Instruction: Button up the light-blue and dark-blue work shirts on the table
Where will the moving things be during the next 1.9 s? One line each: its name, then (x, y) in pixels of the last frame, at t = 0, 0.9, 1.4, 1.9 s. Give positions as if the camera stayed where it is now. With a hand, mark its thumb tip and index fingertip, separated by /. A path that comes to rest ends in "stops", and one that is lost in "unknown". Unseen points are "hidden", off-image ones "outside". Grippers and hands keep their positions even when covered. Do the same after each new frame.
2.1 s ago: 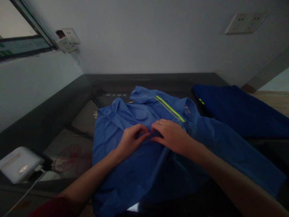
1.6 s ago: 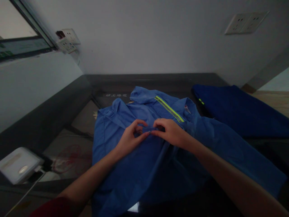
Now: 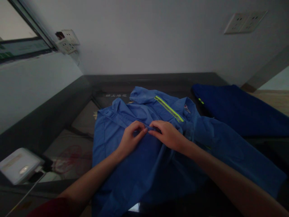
left hand: (147, 129)/(145, 132) (145, 131)/(145, 134) (150, 133)/(149, 128) (149, 134)/(147, 130)

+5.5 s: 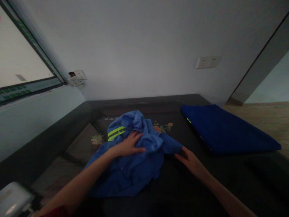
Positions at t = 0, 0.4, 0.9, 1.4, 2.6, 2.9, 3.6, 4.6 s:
light-blue work shirt: (132, 157) (131, 154) (86, 139) (80, 133) (77, 142) (74, 145) stops
dark-blue work shirt: (224, 129) (224, 129) (224, 129) (224, 129) (186, 132) (148, 152) (152, 142) (163, 135)
left hand: (144, 149)/(142, 131) (145, 161)/(150, 144) (101, 131)/(103, 126) (93, 130)/(92, 123) (109, 128)/(110, 126) (121, 128)/(121, 123) (135, 121)/(135, 117) (155, 183)/(173, 169)
right hand: (173, 153)/(170, 147) (179, 150)/(179, 141) (184, 147)/(182, 140) (188, 144)/(184, 145) (173, 149)/(166, 141) (143, 206)/(130, 199) (141, 181)/(144, 171) (183, 116)/(177, 120)

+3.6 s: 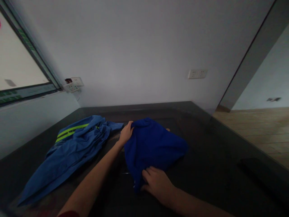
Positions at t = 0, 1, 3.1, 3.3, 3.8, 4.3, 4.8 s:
dark-blue work shirt: (151, 148) (162, 139) (149, 137) (149, 137) (149, 137) (151, 142) (153, 143)
left hand: (133, 127)/(133, 123) (158, 187)/(174, 172) unknown
right hand: (141, 191)/(144, 179) (179, 121)/(174, 125) (203, 119)/(202, 115) (190, 130)/(188, 125) (161, 155)/(158, 150) (164, 172)/(163, 175) (159, 159)/(160, 161)

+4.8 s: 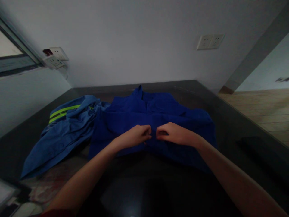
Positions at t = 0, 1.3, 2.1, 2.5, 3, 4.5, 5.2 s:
dark-blue work shirt: (152, 124) (153, 125) (153, 126) (153, 126) (154, 126) (153, 132) (154, 133)
left hand: (151, 138)/(150, 138) (154, 130)/(151, 130) (150, 126)/(150, 128) (151, 125)/(150, 127) (155, 128)/(153, 126) (153, 135)/(149, 139) (154, 135)/(153, 128)
right hand: (158, 139)/(159, 141) (154, 127)/(154, 128) (154, 124)/(155, 126) (155, 126)/(154, 125) (157, 125)/(157, 126) (157, 165)/(151, 163) (157, 130)/(152, 123)

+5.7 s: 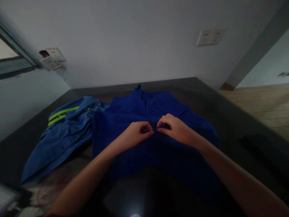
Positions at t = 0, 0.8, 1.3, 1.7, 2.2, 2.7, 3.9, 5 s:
dark-blue work shirt: (155, 131) (155, 130) (155, 130) (154, 129) (155, 129) (155, 130) (155, 133) (154, 137)
left hand: (153, 133)/(153, 134) (157, 130)/(153, 131) (154, 128)/(153, 130) (151, 127)/(150, 129) (155, 130)/(156, 125) (153, 130)/(155, 127) (150, 138)/(151, 143) (149, 145)/(147, 151)
right hand: (158, 130)/(157, 129) (158, 127)/(157, 127) (158, 126)/(159, 128) (156, 127)/(155, 129) (158, 125)/(158, 127) (159, 128)/(158, 129) (163, 133)/(160, 135) (152, 142)/(149, 137)

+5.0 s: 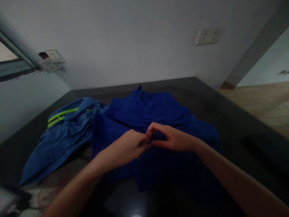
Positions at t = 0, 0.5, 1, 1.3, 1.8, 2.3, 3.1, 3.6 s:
left hand: (148, 146)/(146, 153) (150, 141)/(147, 147) (137, 117)/(138, 118) (79, 96)/(81, 90) (157, 140)/(156, 144) (151, 128)/(150, 131) (148, 129)/(146, 133) (153, 129)/(152, 122)
right hand: (151, 143)/(148, 138) (151, 148)/(152, 146) (151, 157)/(154, 154) (150, 151)/(154, 150) (151, 130)/(154, 133) (154, 126)/(155, 130) (152, 129)/(153, 130) (155, 125)/(154, 127)

